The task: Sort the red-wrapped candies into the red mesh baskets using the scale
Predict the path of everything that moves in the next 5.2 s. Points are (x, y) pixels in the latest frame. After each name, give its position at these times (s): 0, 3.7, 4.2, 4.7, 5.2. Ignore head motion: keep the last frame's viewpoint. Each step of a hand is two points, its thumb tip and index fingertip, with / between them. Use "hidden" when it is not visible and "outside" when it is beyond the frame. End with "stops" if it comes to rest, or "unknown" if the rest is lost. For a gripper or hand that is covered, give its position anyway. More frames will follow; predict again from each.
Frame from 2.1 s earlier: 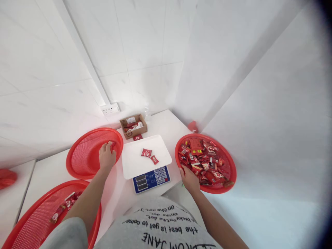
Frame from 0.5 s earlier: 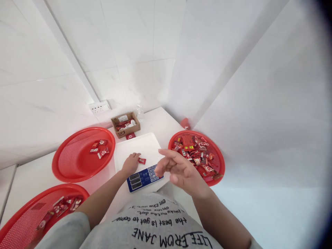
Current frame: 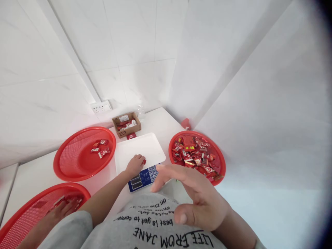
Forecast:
small red wrapped candy: (144, 162) (92, 159) stops
red candy packet with black and white print: hidden hidden (142, 166) (135, 165) (135, 161)
small dark red candy: hidden hidden (149, 161) (147, 153) (143, 149)
dark red candy packet: hidden hidden (150, 176) (149, 166) (145, 158)
left hand: (143, 162)/(145, 162) (138, 163)/(136, 176) (141, 166)/(143, 163) (133, 164)/(132, 163) (133, 159)/(129, 151)
right hand: (179, 226)/(158, 167) (189, 156)/(191, 157) (143, 163)/(143, 162) (144, 158)/(148, 151) (147, 155)/(149, 145)

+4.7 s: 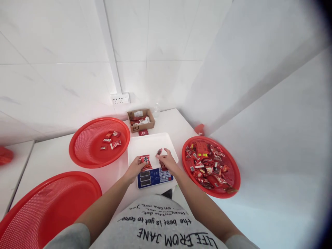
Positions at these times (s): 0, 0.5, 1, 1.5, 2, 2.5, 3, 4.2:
red candy packet with black and white print: (146, 162) (145, 158) (142, 155) stops
dark red candy packet: (163, 165) (160, 156) stops
red candy packet with white label: hidden hidden hidden hidden hidden hidden (176, 151) (164, 156)
left hand: (148, 161)/(146, 159) (146, 156)/(143, 147) (160, 166)/(161, 156) (156, 170)/(154, 159) unknown
right hand: (159, 157)/(162, 150) (161, 154)/(163, 144) (192, 164)/(191, 157) (188, 166)/(190, 161) unknown

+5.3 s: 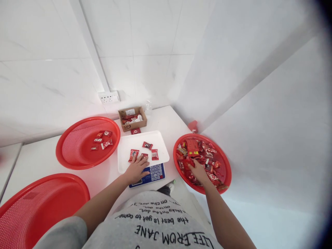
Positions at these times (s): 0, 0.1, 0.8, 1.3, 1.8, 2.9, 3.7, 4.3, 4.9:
red candy packet with black and white print: (134, 155) (134, 155) (129, 157) (125, 154) (133, 148) (133, 148) (136, 145) (139, 144) (144, 144)
small dark red candy: (147, 145) (147, 145) (147, 145) (147, 145) (149, 145) (147, 148) (150, 150) (149, 151) (148, 153)
dark red candy packet: (145, 156) (145, 156) (145, 156) (145, 156) (145, 156) (131, 156) (130, 156) (128, 152) (132, 146)
red candy packet with white label: (155, 154) (155, 154) (155, 154) (155, 154) (155, 154) (155, 154) (154, 158) (149, 161) (145, 162)
red candy packet with yellow characters: hidden (186, 158) (144, 153) (146, 154) hidden (137, 157) stops
right hand: (188, 164)/(189, 158) (186, 158)/(187, 152) (173, 162)/(176, 153) stops

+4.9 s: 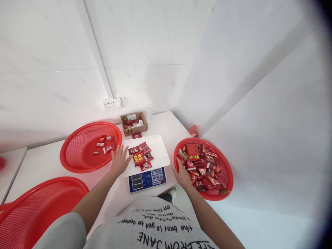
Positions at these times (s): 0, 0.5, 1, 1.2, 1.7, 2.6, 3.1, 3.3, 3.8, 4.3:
red mesh basket: (91, 147) (80, 147) (35, 162) stops
red mesh basket: (44, 213) (44, 213) (44, 213) (46, 221) (65, 217) (84, 148) stops
red candy packet with yellow characters: (139, 158) (139, 158) (139, 158) (139, 158) (139, 158) (139, 158) (139, 157) (131, 155) (107, 146) (107, 146)
left hand: (131, 155)/(128, 147) (83, 170)/(83, 166) unknown

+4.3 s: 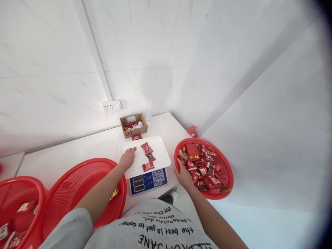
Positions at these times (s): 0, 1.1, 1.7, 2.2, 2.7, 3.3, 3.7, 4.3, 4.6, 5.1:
red candy packet with black and white print: (147, 148) (147, 148) (147, 148) (147, 148) (147, 148) (136, 147) (102, 156) stops
small dark red candy: (151, 157) (151, 157) (151, 157) (136, 157) (92, 147) stops
dark red candy packet: (133, 149) (100, 145) stops
red candy packet with white label: (148, 166) (144, 161) (92, 156) stops
left hand: (132, 153)/(136, 149) (142, 165)/(147, 160) (139, 154)/(139, 150) (134, 159)/(138, 158) (131, 149)/(131, 145) (136, 153)/(140, 152) (112, 159)/(109, 152) (120, 170)/(115, 160) (126, 179)/(122, 169) (132, 174)/(130, 164)
right hand: (176, 168)/(178, 159) (176, 168)/(178, 159) (176, 168)/(178, 159) (176, 168)/(178, 159) (176, 168)/(178, 159) (176, 169)/(178, 159) (176, 169)/(178, 159) (176, 170)/(179, 159) (178, 176)/(180, 166) (178, 176)/(180, 166)

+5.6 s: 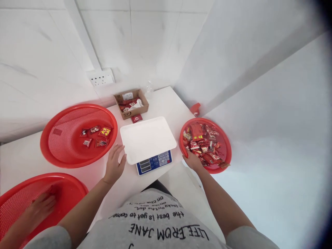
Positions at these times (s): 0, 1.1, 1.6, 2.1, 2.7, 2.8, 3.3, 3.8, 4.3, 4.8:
red and white wrapped candy: hidden hidden hidden hidden hidden hidden hidden (193, 138) (163, 146) (149, 147)
red wrapped candy with pale picture: hidden hidden hidden hidden hidden hidden hidden (197, 137) (168, 144) (159, 144)
left hand: (125, 154)/(125, 145) (143, 159)/(142, 150) (162, 158)/(162, 150) (165, 157)/(164, 148) (165, 155)/(165, 147) (165, 154)/(165, 146) (163, 152)/(163, 144) (164, 152)/(163, 145) (169, 145)/(166, 144) (152, 146)/(148, 142)
right hand: (184, 154)/(185, 147) (183, 155)/(185, 147) (179, 146)/(179, 142) (183, 145)/(182, 138) (185, 145)/(182, 141) (186, 145)/(182, 141) (187, 147)/(184, 139) (194, 140)/(193, 133) (170, 147)/(165, 139) (171, 143)/(167, 137)

